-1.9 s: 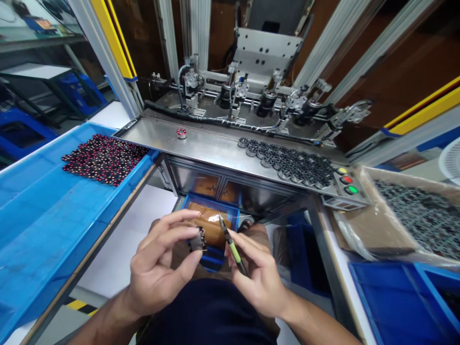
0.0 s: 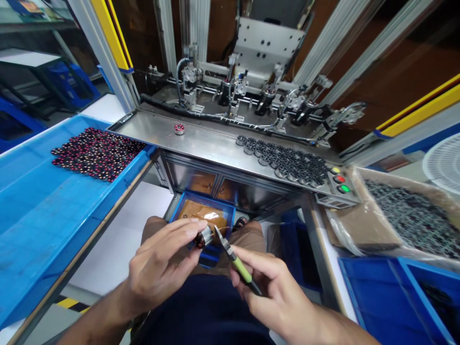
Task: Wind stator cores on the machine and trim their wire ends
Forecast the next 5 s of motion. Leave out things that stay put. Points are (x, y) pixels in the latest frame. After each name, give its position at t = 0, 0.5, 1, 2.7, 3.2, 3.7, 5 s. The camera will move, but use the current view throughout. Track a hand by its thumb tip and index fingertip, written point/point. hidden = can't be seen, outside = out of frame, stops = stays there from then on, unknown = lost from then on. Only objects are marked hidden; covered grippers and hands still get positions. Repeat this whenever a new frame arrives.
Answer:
wound stator core: (204, 237) (183, 225) (124, 226) hidden hidden hidden hidden
green-handled wire cutters: (236, 261) (240, 244) (225, 157) (206, 140) stops
red wound stator core: (179, 127) (179, 127) (179, 127) (179, 127) (179, 127) (187, 134) (214, 230)
left hand: (194, 247)/(199, 229) (181, 238)/(163, 203) (127, 229)/(116, 207) unknown
right hand: (242, 292)/(220, 264) (242, 274)/(228, 234) (223, 171)/(218, 145) unknown

